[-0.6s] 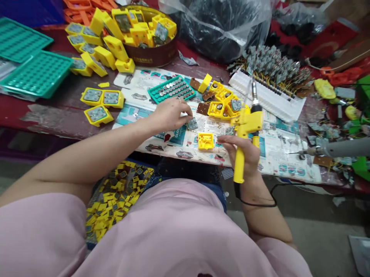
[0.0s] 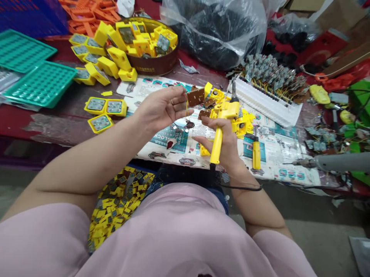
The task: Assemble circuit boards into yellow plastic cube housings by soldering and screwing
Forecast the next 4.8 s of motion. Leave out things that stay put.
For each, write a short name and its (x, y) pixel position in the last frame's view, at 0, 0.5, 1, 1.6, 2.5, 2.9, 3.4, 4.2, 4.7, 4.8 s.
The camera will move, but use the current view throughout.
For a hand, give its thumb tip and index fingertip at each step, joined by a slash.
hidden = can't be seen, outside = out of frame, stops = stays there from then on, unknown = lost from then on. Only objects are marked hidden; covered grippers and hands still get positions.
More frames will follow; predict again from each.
yellow soldering iron: (224, 117) (206, 110) (198, 110) (204, 111) (203, 113) (206, 113) (196, 117) (209, 112) (224, 134) (224, 134)
small brown and grey circuit board: (195, 97) (178, 99) (157, 101) (162, 108) (146, 115) (151, 113) (161, 123) (144, 124) hidden hidden
left hand: (185, 89)/(189, 94) (172, 91)/(174, 93) (164, 88)/(162, 89) (166, 92)/(163, 97) (149, 85)/(154, 89) (158, 92)/(153, 93) (172, 93)/(168, 101) (150, 91)/(151, 100) (196, 146)/(200, 146) (196, 145)/(201, 146)
right hand: (192, 141)/(208, 127) (188, 126)/(190, 120) (178, 133)/(183, 118) (180, 128)/(187, 116) (184, 124)/(187, 117) (184, 127)/(198, 117) (181, 127)/(187, 119) (187, 127)/(192, 118) (203, 160)/(208, 142) (204, 160)/(207, 144)

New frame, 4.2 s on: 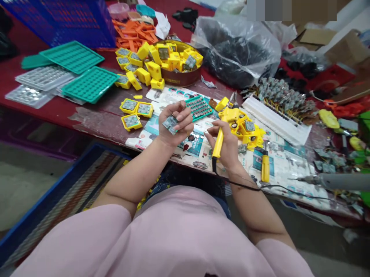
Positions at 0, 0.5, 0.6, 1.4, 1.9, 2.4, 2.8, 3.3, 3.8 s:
yellow soldering iron: (227, 120) (237, 142) (237, 142) hidden hidden hidden (255, 189) (251, 188) (264, 190)
open yellow cube housing: (217, 155) (219, 154) (219, 155) (224, 161) stops
left hand: (180, 97)/(182, 105) (212, 149)/(214, 150) (212, 149)/(215, 150) (211, 153)/(210, 154) (212, 157)/(213, 159) stops
right hand: (205, 132)/(211, 123) (215, 164)/(222, 148) (216, 164)/(220, 149) unknown

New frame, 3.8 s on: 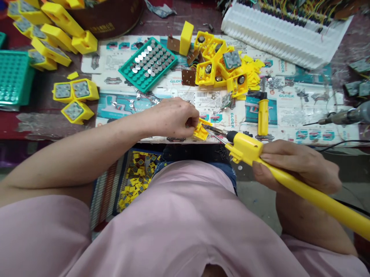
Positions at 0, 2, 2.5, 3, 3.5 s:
yellow soldering iron: (250, 152) (248, 148) (236, 147) (247, 145) (237, 145)
left hand: (187, 128)/(188, 130) (194, 121)/(192, 123) stops
right hand: (247, 160)/(254, 164) (246, 155)/(260, 145) (234, 156)/(241, 158) (249, 153)/(256, 153) (238, 154)/(246, 158)

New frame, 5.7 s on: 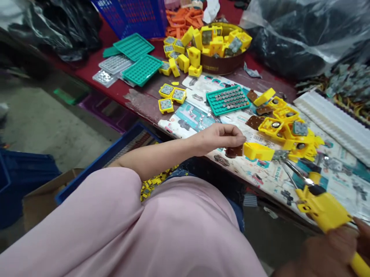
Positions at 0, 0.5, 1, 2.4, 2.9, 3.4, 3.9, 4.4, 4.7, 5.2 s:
yellow soldering iron: hidden (314, 188) (316, 191) (281, 163) (278, 163) (281, 165) stops
open yellow cube housing: (257, 152) (215, 140) (222, 144) (246, 170) stops
small brown and grey circuit board: (234, 151) (205, 145) (209, 152) (230, 160) stops
yellow cube housing with wired board: hidden hidden hidden hidden hidden (236, 29) (235, 81) (233, 91) (218, 86) (205, 77)
left hand: (256, 142)/(239, 146) (209, 137)/(209, 141) (214, 145)/(212, 150) (236, 126)/(235, 123) (225, 52)/(216, 47) (227, 22)/(232, 29) (223, 85)/(246, 65) (223, 84)/(243, 85) (214, 71)/(230, 87) (213, 76)/(214, 73)

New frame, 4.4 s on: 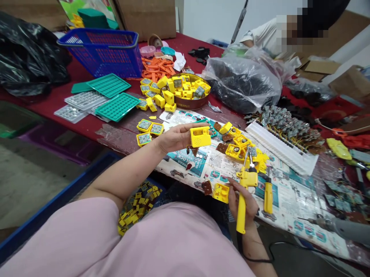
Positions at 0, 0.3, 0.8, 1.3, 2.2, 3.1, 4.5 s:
yellow cube housing with wired board: (200, 137) (190, 131) (179, 115) (182, 120) stops
yellow cube housing with wired board: hidden hidden hidden hidden (198, 131) hidden (179, 144)
left hand: (193, 132)/(207, 127) (185, 120)/(199, 127) (186, 113)/(186, 110) (205, 89)/(199, 84) (198, 123)/(200, 121) unknown
right hand: (230, 189)/(232, 184) (227, 190)/(230, 184) (228, 190)/(230, 185) (228, 190)/(229, 185) (228, 189)/(230, 184) (224, 189)/(227, 184) (220, 195)/(227, 184)

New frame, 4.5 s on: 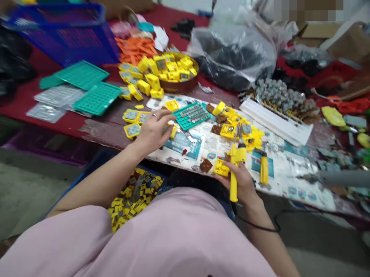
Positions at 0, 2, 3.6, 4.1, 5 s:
yellow soldering iron: (237, 158) (353, 181) (335, 183) (339, 197) (357, 275)
open yellow cube housing: (221, 168) (285, 206) hidden hidden hidden
small brown and grey circuit board: (206, 165) (288, 212) hidden hidden hidden
left hand: (174, 128)/(178, 122) (290, 216)/(267, 204) (225, 214)/(230, 207) (211, 212)/(218, 207) (284, 243)/(293, 218)
right hand: (218, 174)/(223, 163) (368, 221)/(333, 206) outside unknown

